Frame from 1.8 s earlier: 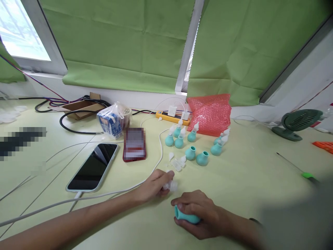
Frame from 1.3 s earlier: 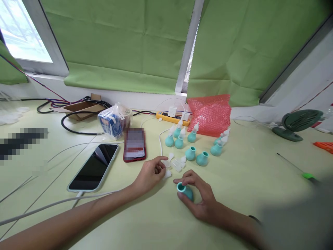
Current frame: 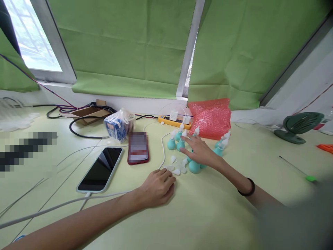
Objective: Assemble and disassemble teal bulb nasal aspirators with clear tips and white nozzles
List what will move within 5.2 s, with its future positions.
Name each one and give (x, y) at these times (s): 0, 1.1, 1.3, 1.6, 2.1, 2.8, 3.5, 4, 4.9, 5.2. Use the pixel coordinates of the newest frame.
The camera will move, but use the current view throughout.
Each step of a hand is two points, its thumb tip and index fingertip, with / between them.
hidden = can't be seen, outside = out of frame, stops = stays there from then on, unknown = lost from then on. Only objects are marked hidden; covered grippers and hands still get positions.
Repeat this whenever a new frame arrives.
teal aspirator bulb: (181, 146) (189, 194) (188, 193) (186, 190) (186, 181) (189, 183) (188, 184) (187, 186) (190, 182) (190, 189)
white nozzle: (185, 133) (172, 177) (169, 167) hidden hidden hidden hidden hidden hidden hidden
clear plastic tip: hidden (178, 181) (176, 186) (172, 181) (173, 178) (177, 174) (176, 173) (176, 174) (176, 177) (171, 189)
left hand: (173, 186)/(174, 185) (174, 170)/(168, 186) (168, 161)/(167, 176) (167, 177)/(173, 172) (173, 179)/(178, 172) (172, 175)/(173, 175) (172, 175)/(176, 175) (171, 174)/(173, 176) (171, 173)/(173, 169) (180, 192)/(172, 190)
right hand: (182, 149)/(181, 137) (186, 195)/(172, 187) (184, 199)/(171, 194) (179, 192)/(176, 178) (180, 182)/(180, 172) (182, 183)/(184, 180) (183, 181)/(184, 183) (183, 184)/(183, 185) (181, 186)/(187, 179) (179, 195)/(182, 188)

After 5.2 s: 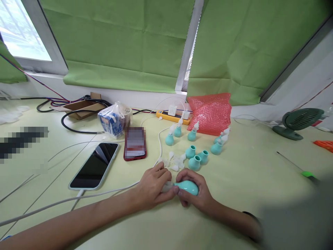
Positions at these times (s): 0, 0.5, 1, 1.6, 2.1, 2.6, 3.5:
teal aspirator bulb: (188, 188) (190, 205) (210, 180) (198, 144) stops
teal aspirator bulb: (216, 148) (216, 148) (216, 148) (216, 148) (216, 148) (209, 161) (191, 202)
clear plastic tip: (168, 187) (175, 214) hidden hidden hidden hidden hidden
white nozzle: (225, 138) (225, 138) (225, 138) (224, 137) (224, 137) (248, 153) (172, 174)
clear plastic tip: (222, 142) (222, 142) (222, 142) hidden hidden (232, 157) (184, 199)
left hand: (178, 190)/(169, 188) (177, 199)/(170, 218) (175, 188)/(168, 184) (170, 182)/(167, 184) (169, 182)/(169, 182) (170, 185)/(172, 180) (169, 165)/(167, 187)
right hand: (176, 193)/(180, 185) (186, 214)/(183, 204) (223, 184)/(205, 172) (200, 144)/(202, 143) (217, 140)/(223, 133) (228, 157)/(230, 147) (175, 206)/(184, 202)

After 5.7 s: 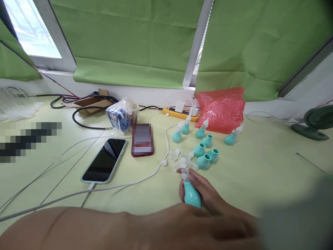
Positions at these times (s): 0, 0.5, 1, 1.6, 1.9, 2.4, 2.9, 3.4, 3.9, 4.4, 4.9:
teal aspirator bulb: (192, 195) hidden hidden (193, 196) (193, 197) (192, 197) (200, 196) (197, 198) (198, 204) (207, 180) (187, 144)
clear plastic tip: (185, 174) (185, 173) (186, 174) (186, 175) (186, 176) (186, 176) (189, 178) (182, 195) (185, 203) hidden hidden

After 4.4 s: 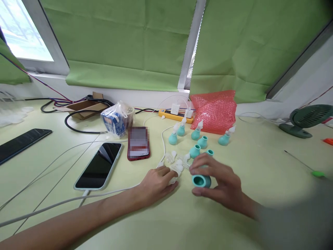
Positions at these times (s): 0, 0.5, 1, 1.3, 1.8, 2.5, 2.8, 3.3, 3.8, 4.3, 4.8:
teal aspirator bulb: (201, 181) (183, 147) stops
teal aspirator bulb: (173, 139) (173, 139) (173, 139) (183, 137) (187, 205) (189, 201) (192, 197) (191, 201) (189, 200) (189, 195) (191, 197)
white nozzle: (176, 127) (176, 127) (175, 127) (198, 118) (171, 196) (175, 171) hidden hidden hidden hidden hidden
clear plastic tip: (175, 132) (175, 132) (174, 132) (191, 127) (176, 200) (177, 193) (184, 175) (182, 180) (185, 178) (185, 175) (188, 178)
left hand: (176, 182)/(177, 178) (169, 178)/(177, 174) (163, 185)/(181, 185) (172, 181)/(176, 178) (181, 177)/(165, 191) (171, 160)/(175, 159) (177, 176)/(183, 166) (174, 186)/(176, 182) (175, 184)/(178, 182) (176, 176)/(181, 176) (178, 188)/(175, 189)
right hand: (192, 188)/(191, 175) (181, 143)/(182, 142) (172, 133)/(175, 132) (186, 132)/(183, 126) (180, 210)/(175, 204) (178, 200)/(177, 200) (188, 175)/(180, 186) (184, 179)/(180, 189) (185, 183)/(181, 188) (184, 181)/(181, 183) (188, 180)/(186, 183)

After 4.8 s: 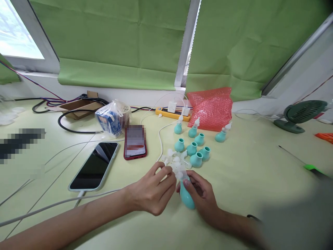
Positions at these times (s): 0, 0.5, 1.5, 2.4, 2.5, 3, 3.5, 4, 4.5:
teal aspirator bulb: (188, 194) (193, 187) (195, 193) (194, 174) (199, 170) (216, 148) stops
teal aspirator bulb: (220, 137) (220, 137) (220, 137) (220, 137) (220, 137) (220, 137) (220, 137) (226, 131) (190, 206)
clear plastic tip: (184, 176) (187, 173) (175, 175) hidden hidden hidden hidden hidden hidden
white nozzle: (228, 126) (228, 126) (228, 126) (228, 126) (228, 126) (228, 126) (228, 126) (240, 127) hidden
clear plastic tip: (224, 130) (224, 130) (224, 130) (224, 130) (224, 130) (224, 130) (224, 130) (235, 129) (181, 205)
left hand: (175, 186)/(172, 187) (162, 171)/(163, 176) (175, 180)/(165, 185) (169, 183)/(166, 184) (168, 181)/(166, 184) (175, 199)/(179, 194) (174, 193)/(175, 187) (173, 187)/(174, 182) (183, 196)/(171, 204)
right hand: (185, 178)/(182, 181) (184, 177)/(184, 182) (187, 196)/(185, 192) (194, 173)/(194, 169) (200, 169)/(199, 165) (216, 145)/(217, 143) (224, 134)/(226, 125) (220, 134)/(228, 124) (187, 212)/(187, 214)

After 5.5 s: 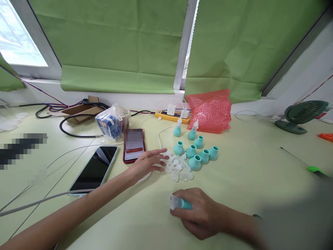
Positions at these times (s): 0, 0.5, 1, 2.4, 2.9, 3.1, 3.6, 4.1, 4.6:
teal aspirator bulb: (186, 205) (187, 197) (188, 200) (185, 200) (190, 193) (190, 202) (190, 215) (190, 227) (218, 149)
clear plastic tip: (175, 202) (178, 176) (177, 181) (178, 180) (188, 171) (184, 184) (177, 209) (176, 205) (188, 177)
left hand: (164, 156)/(168, 151) (174, 179)/(181, 167) (173, 186)/(175, 179) (171, 193)/(172, 192) (170, 186)/(170, 185) (168, 174)/(167, 178) (184, 208)/(171, 211) (178, 189)/(167, 205) (163, 179)/(164, 180)
right hand: (187, 216)/(173, 214) (182, 196)/(183, 177) (187, 192)/(179, 178) (177, 195)/(181, 177) (188, 185)/(193, 176) (183, 195)/(188, 179) (177, 227)/(180, 211) (184, 245)/(174, 229) (222, 146)/(218, 138)

